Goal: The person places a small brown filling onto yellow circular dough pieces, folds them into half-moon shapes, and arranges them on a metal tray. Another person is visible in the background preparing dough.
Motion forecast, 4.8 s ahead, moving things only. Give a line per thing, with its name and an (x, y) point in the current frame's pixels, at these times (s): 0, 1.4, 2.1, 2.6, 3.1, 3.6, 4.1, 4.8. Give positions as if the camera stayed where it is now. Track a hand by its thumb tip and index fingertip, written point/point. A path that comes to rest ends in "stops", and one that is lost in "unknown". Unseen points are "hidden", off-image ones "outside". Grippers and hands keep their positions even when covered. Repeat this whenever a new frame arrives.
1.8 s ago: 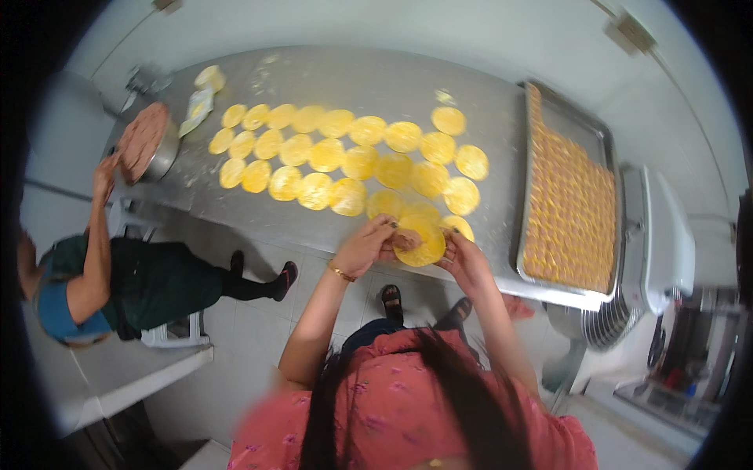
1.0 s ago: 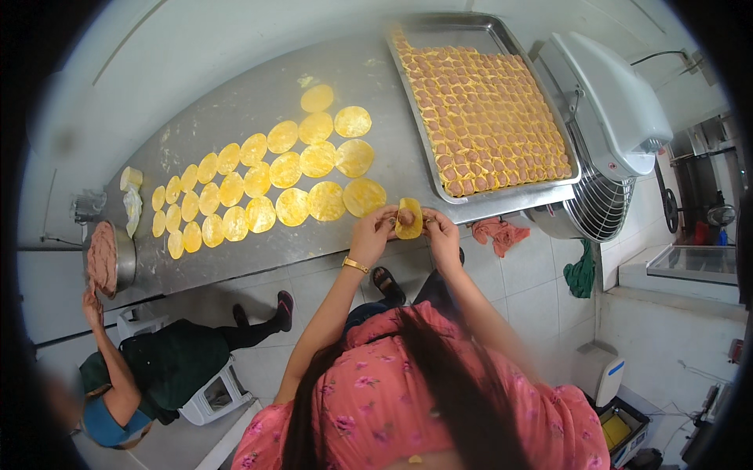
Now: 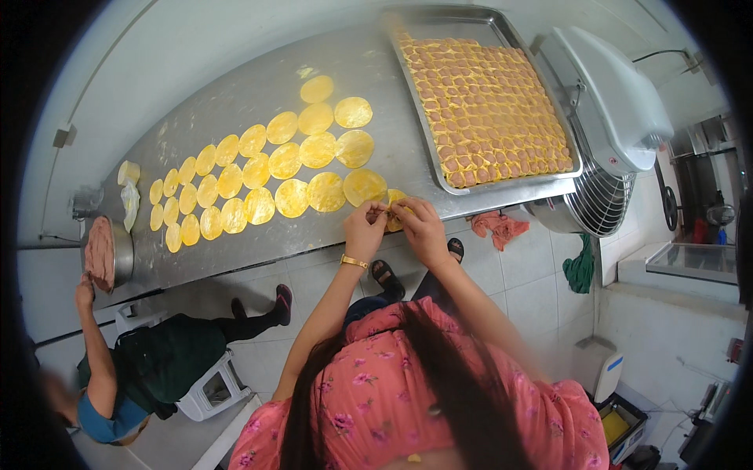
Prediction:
yellow dough wrapper with meat filling: (394, 210) (398, 211) (404, 207) (410, 214) (407, 215) (410, 215) stops
left hand: (382, 214)/(382, 207) (387, 219)/(389, 206) (393, 219)/(388, 208) (399, 222)/(396, 216) (404, 225)/(401, 208) (404, 225)/(399, 210) (409, 224)/(406, 210) (409, 218)/(404, 206)
right hand: (406, 221)/(397, 205) (412, 215)/(407, 203) (418, 215)/(415, 199) (418, 220)/(414, 200) (422, 217)/(413, 201) (422, 220)/(413, 204) (421, 226)/(414, 208) (426, 215)/(418, 202)

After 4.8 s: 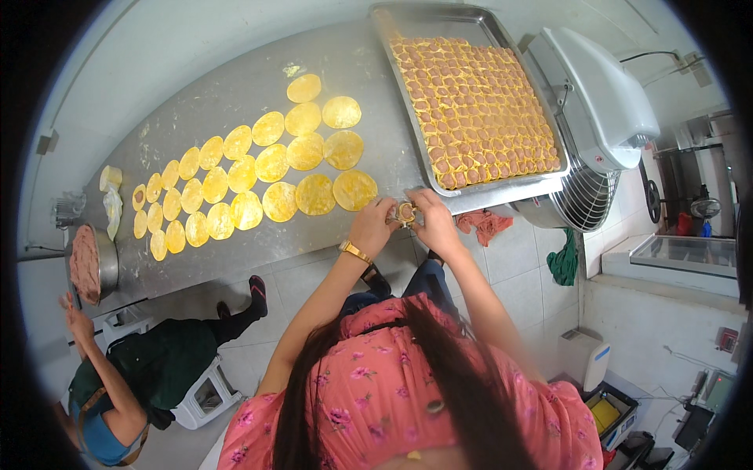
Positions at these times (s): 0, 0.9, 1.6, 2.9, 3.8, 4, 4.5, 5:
yellow dough wrapper with meat filling: (405, 213) (406, 208) (424, 182) (458, 50) hidden hidden hidden hidden
left hand: (399, 219)/(394, 208) (400, 216)/(396, 205) (370, 222)/(366, 210) (359, 334)/(355, 329) (349, 324)/(341, 323) (298, 298)/(292, 299) (155, 215)/(155, 218) (146, 206)/(146, 208)
right hand: (416, 216)/(409, 203) (415, 217)/(407, 197) (431, 187)/(422, 167) (462, 51)/(455, 50) (463, 45)/(459, 45) (469, 32)/(460, 24) (494, 56)/(488, 53) (490, 128)/(487, 123)

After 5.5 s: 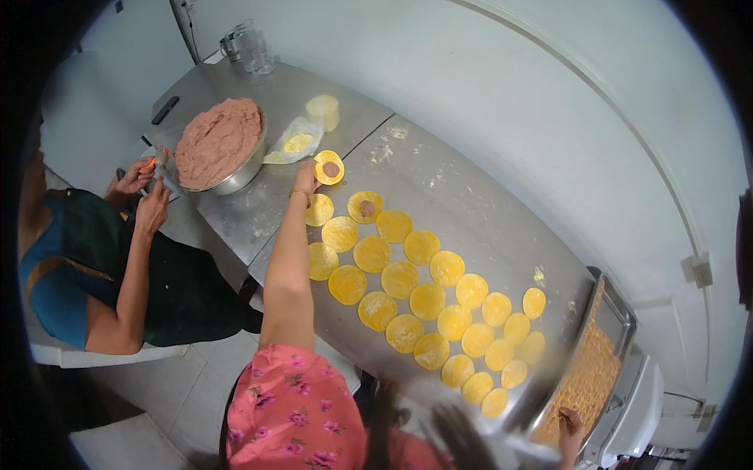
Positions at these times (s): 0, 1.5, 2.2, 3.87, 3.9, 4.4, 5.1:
yellow dough wrapper with meat filling: (329, 168) (521, 458) (518, 451) (494, 433) (494, 433) (501, 428) (503, 429)
left hand: (315, 159)/(319, 159) (505, 445)/(510, 437) (500, 442)/(507, 433) (477, 427)/(482, 419) (478, 427)/(483, 419) (486, 423)/(491, 414) (488, 423)/(493, 414)
right hand: (561, 419)/(562, 411) (512, 457)/(523, 450) (506, 448)/(516, 440) (488, 433)/(497, 421) (488, 433)/(498, 421) (493, 427)/(501, 418) (493, 430)/(503, 419)

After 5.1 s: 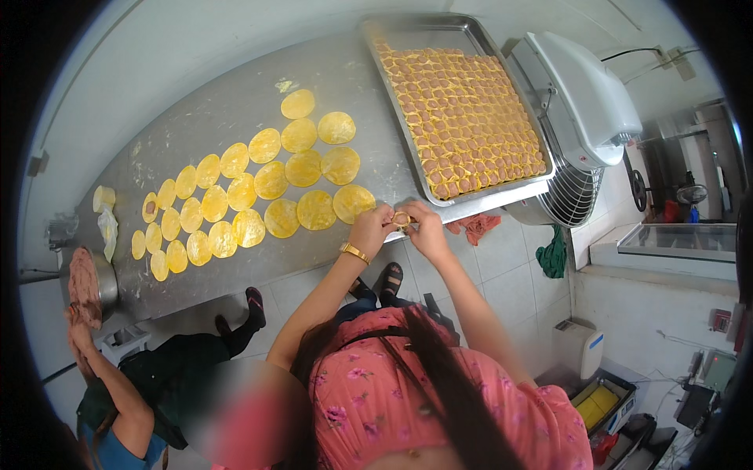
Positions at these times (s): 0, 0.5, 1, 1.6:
yellow dough wrapper with meat filling: (401, 219) (401, 214) (393, 218) (471, 47)
left hand: (397, 226)/(389, 215) (396, 221)/(392, 207) (384, 222)/(379, 211) (334, 255)/(326, 247)
right hand: (410, 227)/(401, 209) (409, 221)/(400, 204) (398, 220)/(389, 207) (472, 56)/(465, 45)

